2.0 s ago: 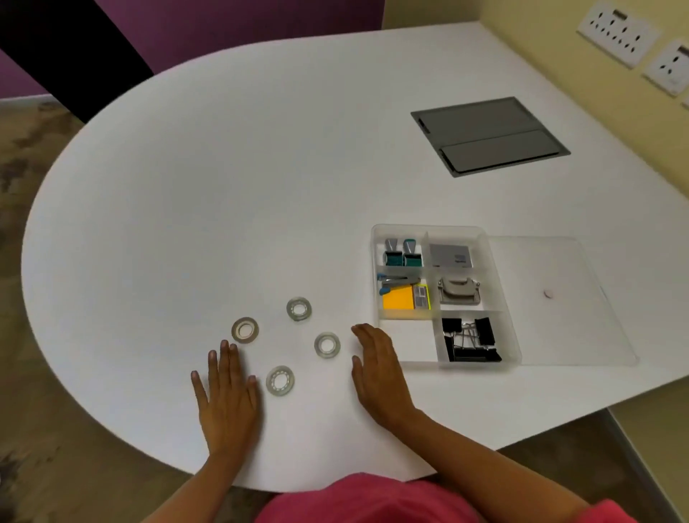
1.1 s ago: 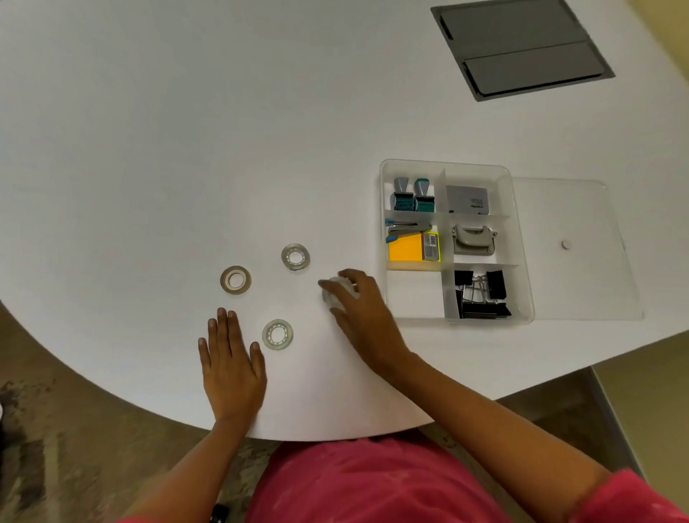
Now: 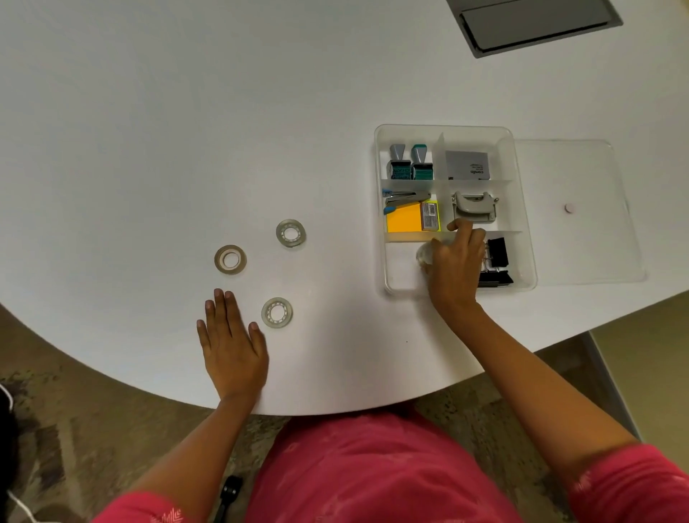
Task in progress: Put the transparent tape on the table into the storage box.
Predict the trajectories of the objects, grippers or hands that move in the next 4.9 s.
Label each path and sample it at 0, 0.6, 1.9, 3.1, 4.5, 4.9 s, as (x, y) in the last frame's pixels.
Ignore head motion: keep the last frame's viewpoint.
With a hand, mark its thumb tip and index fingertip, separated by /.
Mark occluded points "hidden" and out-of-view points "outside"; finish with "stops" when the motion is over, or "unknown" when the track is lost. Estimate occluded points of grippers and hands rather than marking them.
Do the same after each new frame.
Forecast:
clear tape roll: (277, 313) (274, 312) hidden hidden (407, 274) (407, 274)
clear tape roll: (291, 233) (291, 233) (291, 233) (400, 246) (422, 274) (422, 274)
brownish tape roll: (229, 259) (229, 259) (229, 259) (229, 259) (220, 255) (240, 248)
left hand: (247, 326)/(224, 297) (248, 325)/(224, 297) (234, 310)/(213, 283) (256, 315)/(215, 291) stops
right hand: (439, 260)/(441, 252) (287, 328)/(264, 304) (411, 259)/(414, 228) (387, 254)/(402, 229) (231, 266)/(202, 243) (256, 267)/(224, 237)

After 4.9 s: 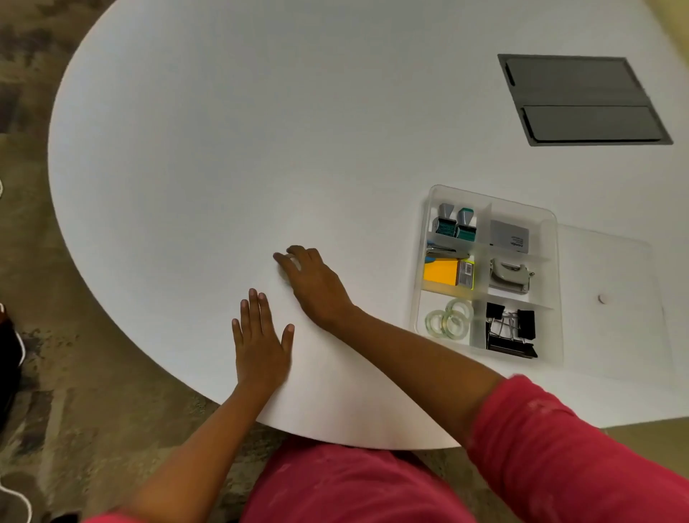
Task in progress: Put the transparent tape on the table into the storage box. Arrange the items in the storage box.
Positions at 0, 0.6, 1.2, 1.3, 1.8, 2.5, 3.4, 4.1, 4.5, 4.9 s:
clear tape roll: (437, 324) hidden hidden hidden hidden hidden hidden (452, 305) (436, 298) (439, 296)
brownish tape roll: (292, 262) (443, 307) (435, 309) (435, 309) (437, 307) (440, 302) (435, 301) (437, 297) hidden hidden
left hand: (288, 325)/(257, 295) (291, 327)/(262, 295) (388, 309)/(393, 297) (411, 304)/(413, 298) (436, 308)/(430, 295) (462, 298)/(435, 278) (451, 295)/(433, 274) (447, 298)/(453, 261) (408, 285)/(404, 273) (414, 286)/(414, 288)
right hand: (300, 282)/(281, 250) (430, 317)/(447, 292) (468, 318)/(463, 303) (475, 322)/(469, 314) (436, 324)/(453, 307) (429, 320)/(450, 308) (430, 320)/(447, 310) (433, 312)/(452, 301) (421, 309)/(430, 291) (437, 304)/(448, 297)

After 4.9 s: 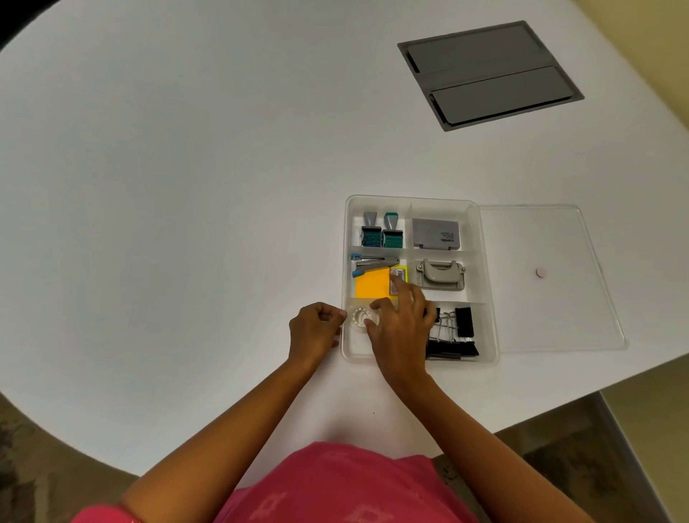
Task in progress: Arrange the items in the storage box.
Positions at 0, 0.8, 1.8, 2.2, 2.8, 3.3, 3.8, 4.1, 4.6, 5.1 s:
clear tape roll: hidden hidden hidden hidden hidden (386, 338) (388, 329) (388, 317) stops
left hand: (341, 310)/(340, 313) (343, 310)/(340, 323) (341, 310)/(337, 323) stops
right hand: (369, 323)/(378, 313) (365, 312)/(384, 318) (370, 309)/(377, 316) (366, 311)/(382, 315) (369, 330)/(379, 321) (381, 337)/(411, 330) (380, 341)/(410, 319) (389, 326)/(402, 316) (385, 342)/(413, 326) (389, 338)/(411, 323)

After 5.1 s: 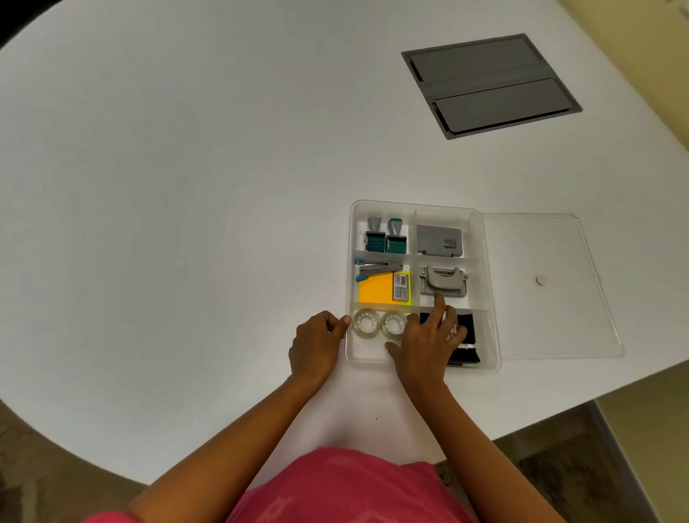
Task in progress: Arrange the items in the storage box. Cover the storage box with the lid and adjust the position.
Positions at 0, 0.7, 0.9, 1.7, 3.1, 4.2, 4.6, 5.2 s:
clear plastic lid: (546, 284) (546, 284) (546, 284) (548, 288) (444, 239) (419, 291) stops
left hand: (344, 314)/(340, 332) (345, 313)/(339, 334) (345, 313)/(340, 335) (345, 312)/(341, 339) (326, 301)/(344, 301) (342, 347)/(340, 351) (340, 349)/(340, 357) (351, 284)/(347, 289)
right hand: (392, 343)/(415, 328) (402, 333)/(418, 312) (475, 306)/(481, 292) (508, 346)/(495, 345) (528, 308)/(535, 353) (492, 358)/(485, 366) (486, 362)/(484, 369) (483, 281)/(487, 292)

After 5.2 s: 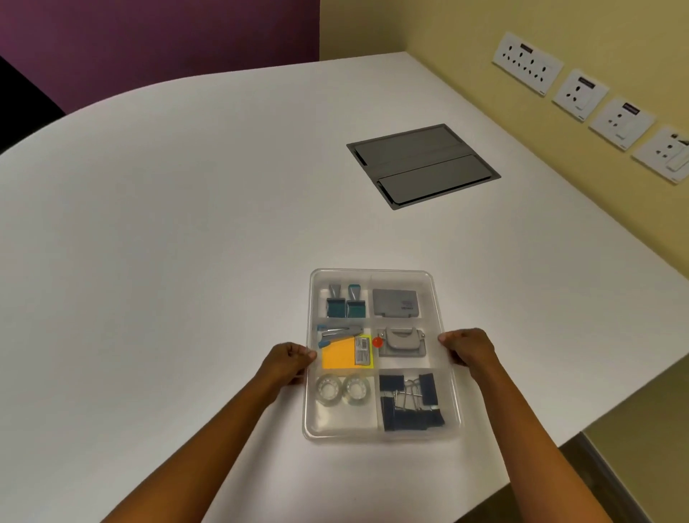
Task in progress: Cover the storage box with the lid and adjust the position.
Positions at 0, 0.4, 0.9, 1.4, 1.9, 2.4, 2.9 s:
left hand: (314, 352)/(311, 358) (321, 289)/(309, 284) (318, 275)/(314, 279) (326, 283)/(315, 270) (342, 356)/(317, 323) stops
right hand: (438, 334)/(445, 343) (419, 282)/(426, 283) (419, 277)/(427, 279) (425, 280)/(434, 275) (413, 348)/(439, 316) (431, 357)/(453, 334) (447, 379)/(463, 367)

